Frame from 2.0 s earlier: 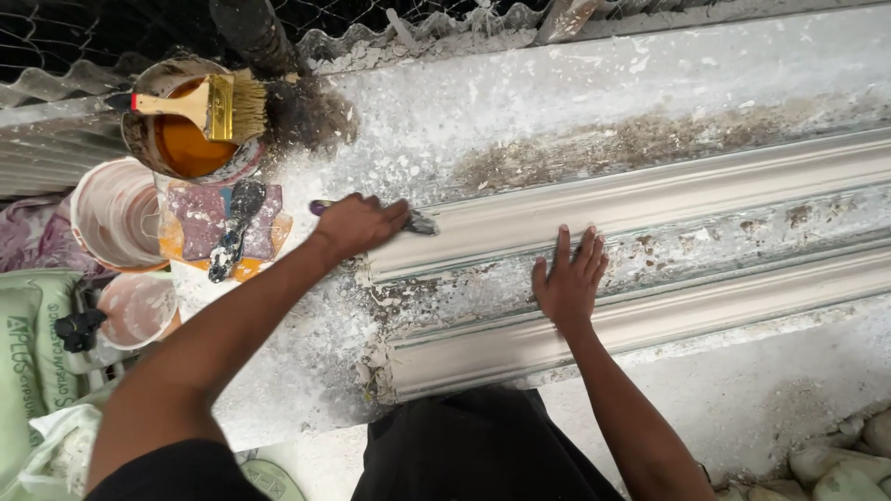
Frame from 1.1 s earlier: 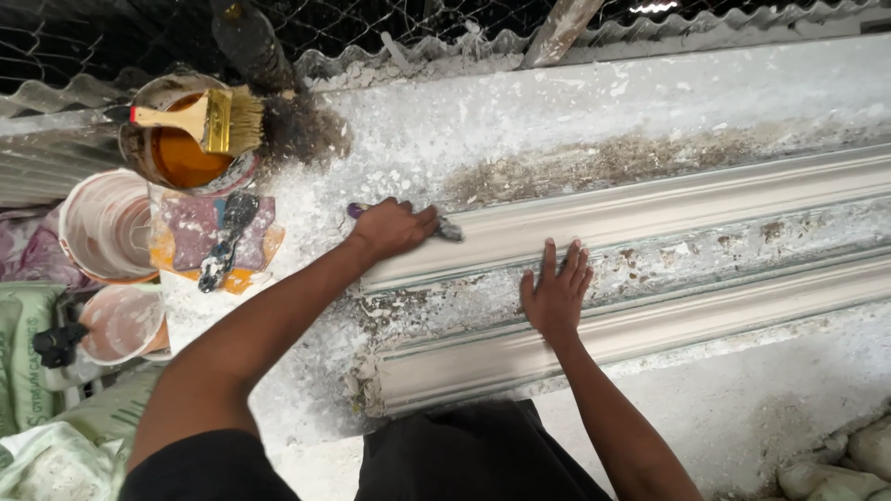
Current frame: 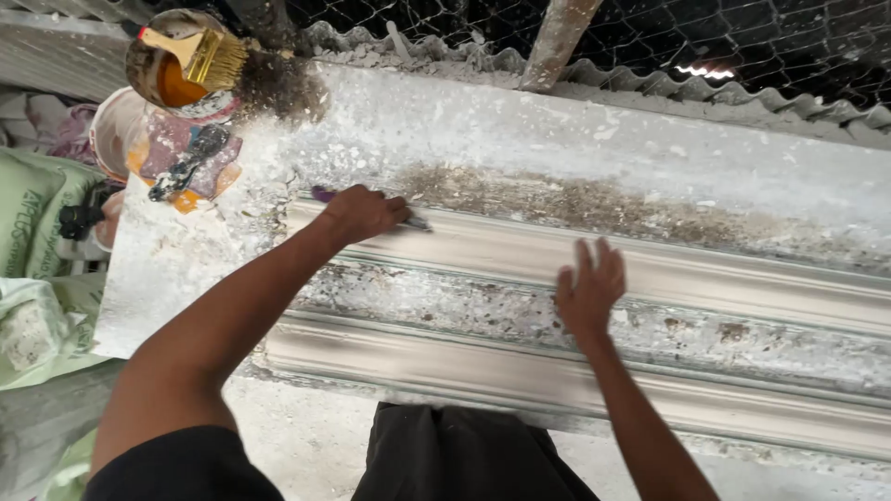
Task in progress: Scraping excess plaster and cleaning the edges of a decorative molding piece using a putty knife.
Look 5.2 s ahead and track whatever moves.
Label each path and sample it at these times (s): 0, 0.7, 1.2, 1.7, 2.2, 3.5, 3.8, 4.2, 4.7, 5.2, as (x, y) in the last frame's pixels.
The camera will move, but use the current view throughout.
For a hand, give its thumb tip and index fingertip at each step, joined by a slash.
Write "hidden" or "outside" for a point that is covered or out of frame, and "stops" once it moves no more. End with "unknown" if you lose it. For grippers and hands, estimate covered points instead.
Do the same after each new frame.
purple-handled putty knife: (370, 210) (342, 205) (390, 218) (413, 214) (415, 213) (477, 226) (510, 234) (532, 231) stops
left hand: (383, 213)/(399, 215) (359, 217)/(378, 213) (400, 228)/(424, 224) (425, 221)/(446, 223) (424, 223)/(444, 223) (486, 236)/(501, 236) (515, 242)/(526, 243) (547, 238)/(542, 238) stops
right hand: (565, 271)/(578, 240) (599, 260)/(601, 238) (598, 263)/(599, 241) (600, 263)/(602, 239) (600, 261)/(602, 237) (603, 265)/(607, 240) (609, 267)/(613, 241) (619, 270)/(625, 246) (618, 283)/(620, 258) (707, 262)/(706, 250)

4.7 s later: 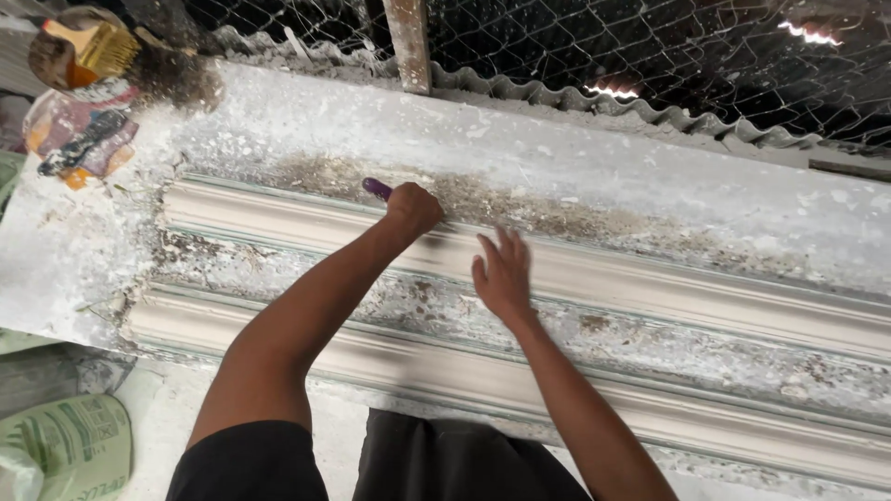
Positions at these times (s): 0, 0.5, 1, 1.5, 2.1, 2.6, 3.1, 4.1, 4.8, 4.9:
purple-handled putty knife: (409, 206) (404, 207) (327, 199) (284, 192) (355, 202) (386, 209) (422, 217) (473, 237) (454, 230) (467, 234)
left hand: (421, 211)/(417, 215) (414, 213)/(412, 219) (344, 206)/(357, 203) (309, 201)/(321, 195) (374, 215)/(385, 210) (400, 221)/(413, 222) (434, 226)/(445, 227) (487, 246)/(495, 247) (472, 240)/(486, 233) (486, 243)/(499, 235)
right hand: (478, 260)/(480, 236) (569, 245)/(570, 233) (572, 245)/(566, 237) (570, 246)/(565, 237) (574, 247)/(569, 236) (574, 249)/(569, 237) (573, 248)/(568, 238) (575, 253)/(572, 242) (595, 252)/(590, 240) (599, 254)/(596, 242)

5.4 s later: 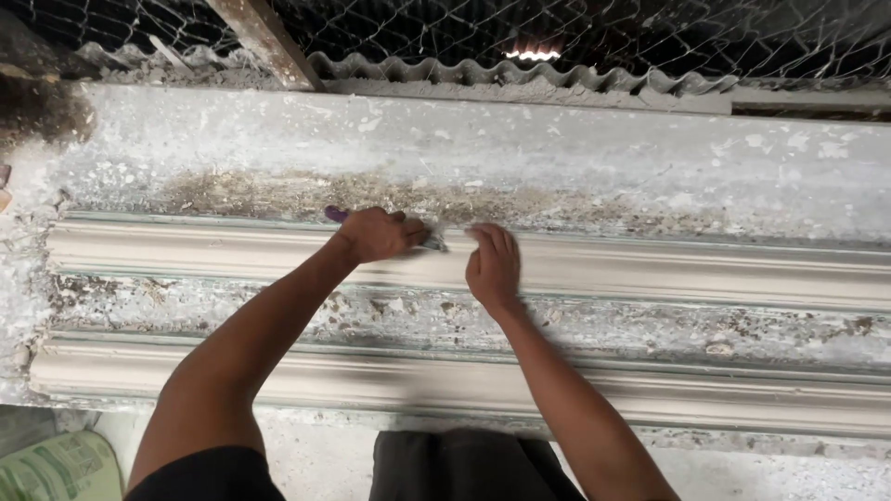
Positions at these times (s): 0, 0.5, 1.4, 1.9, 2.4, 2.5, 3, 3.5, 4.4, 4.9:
purple-handled putty knife: (387, 230) (432, 230) (430, 218) (439, 230) (484, 239) (486, 238) (514, 238) (536, 233) (487, 354) (484, 349)
left hand: (402, 236)/(420, 236) (450, 238)/(467, 237) (448, 228)/(458, 232) (462, 239)/(471, 228) (503, 249)/(519, 240) (500, 244)/(515, 241) (524, 242)/(538, 243) (550, 241)/(557, 243) (508, 347)/(510, 326) (499, 342)/(502, 320)
right hand: (481, 249)/(465, 231) (633, 249)/(630, 237) (644, 242)/(635, 232) (640, 243)/(632, 233) (690, 256)/(684, 241) (689, 254)/(681, 239) (696, 256)/(685, 240) (688, 257)/(679, 240) (599, 372)/(596, 349) (594, 390)/(580, 381)

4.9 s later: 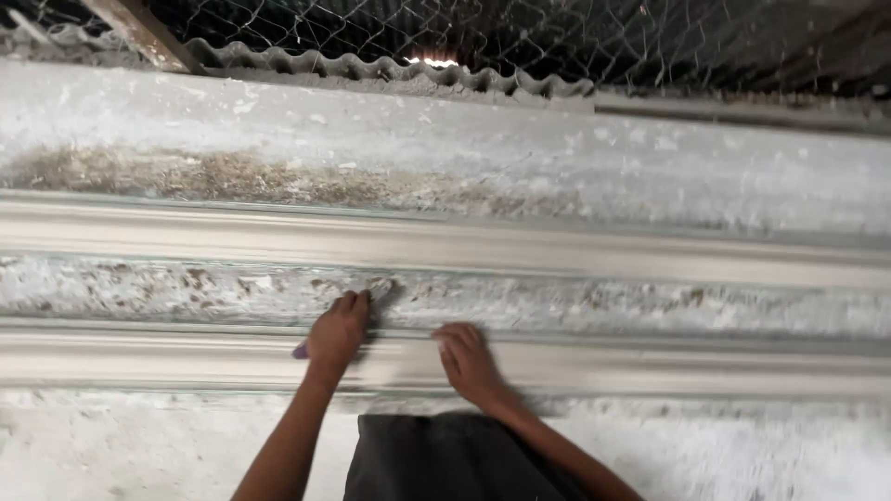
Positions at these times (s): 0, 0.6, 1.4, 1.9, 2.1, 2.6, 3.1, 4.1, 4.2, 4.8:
purple-handled putty knife: (344, 321) (341, 326) (357, 222) (406, 220) (399, 215) (398, 210) (417, 220) (501, 217) (533, 219) (558, 220)
left hand: (358, 313)/(363, 292) (358, 312)/(357, 296) (376, 229)/(390, 221) (418, 228)/(432, 226) (405, 222)/(416, 225) (408, 220)/(417, 221) (428, 228)/(441, 226) (509, 222)/(519, 223) (542, 224)/(549, 224) (578, 226)/(570, 229)
right hand: (443, 348)/(431, 342) (603, 235)/(606, 218) (601, 239)/(603, 220) (605, 241)/(607, 224) (605, 242)/(608, 225) (610, 241)/(613, 222) (605, 238)/(608, 220) (610, 232)/(613, 215) (609, 232)/(613, 214) (651, 263)/(665, 238)

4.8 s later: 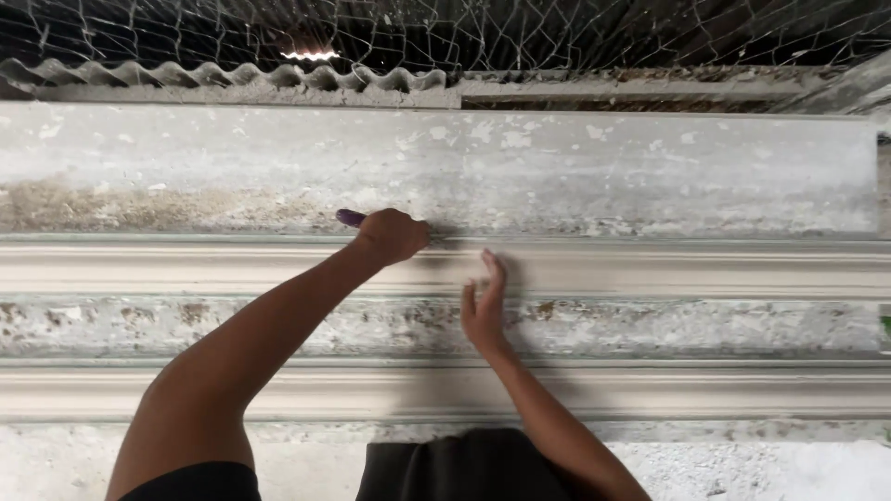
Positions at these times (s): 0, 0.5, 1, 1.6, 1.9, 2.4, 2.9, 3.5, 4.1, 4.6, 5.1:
purple-handled putty knife: (393, 228) (406, 245) (396, 248) (400, 246) (447, 247) (475, 247) (499, 253) (510, 256) (563, 245) (545, 264) (599, 252)
left hand: (414, 235)/(411, 237) (424, 254)/(431, 250) (414, 259)/(433, 248) (414, 252)/(429, 248) (462, 257)/(470, 256) (486, 253)/(493, 254) (512, 259)/(519, 259) (526, 265)/(532, 264) (581, 252)/(580, 253) (560, 266)/(562, 261) (606, 262)/(622, 257)
right hand: (469, 279)/(486, 251) (618, 257)/(616, 240) (624, 257)/(619, 241) (622, 260)/(619, 244) (614, 257)/(611, 241) (608, 262)/(603, 244) (675, 280)/(682, 257) (685, 285)/(694, 263) (684, 289)/(698, 264) (771, 293)/(781, 269) (778, 295)/(789, 273)

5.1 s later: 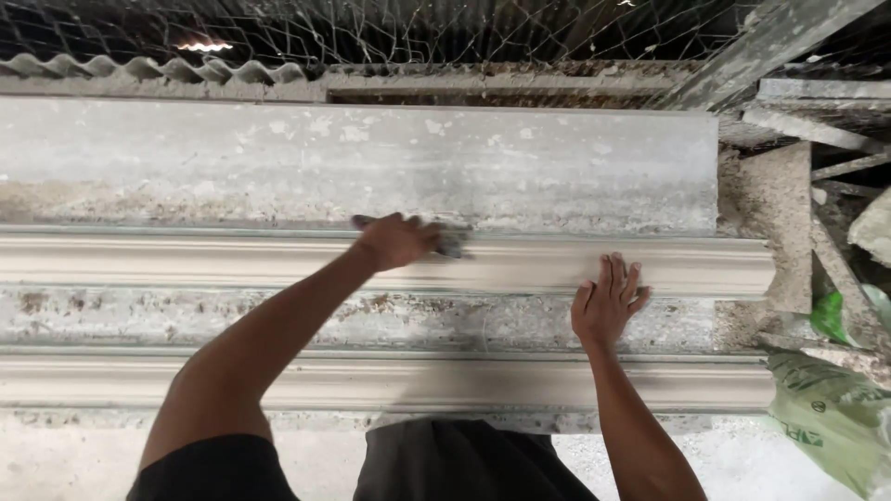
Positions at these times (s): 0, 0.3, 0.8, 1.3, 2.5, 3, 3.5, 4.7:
purple-handled putty knife: (409, 237) (332, 233) (398, 229) (438, 231) (503, 244) (555, 251) (567, 249) (594, 249)
left hand: (416, 247)/(435, 241) (344, 241)/(364, 235) (402, 238)/(420, 237) (449, 242)/(466, 238) (512, 252)/(531, 246) (572, 263)/(578, 255) (577, 260)/(590, 257) (602, 258)/(615, 255)
right hand: (588, 279)/(604, 256) (581, 279)/(599, 254) (589, 277)/(605, 253) (594, 280)/(611, 255) (770, 242)/(779, 238) (781, 261)/(778, 242) stops

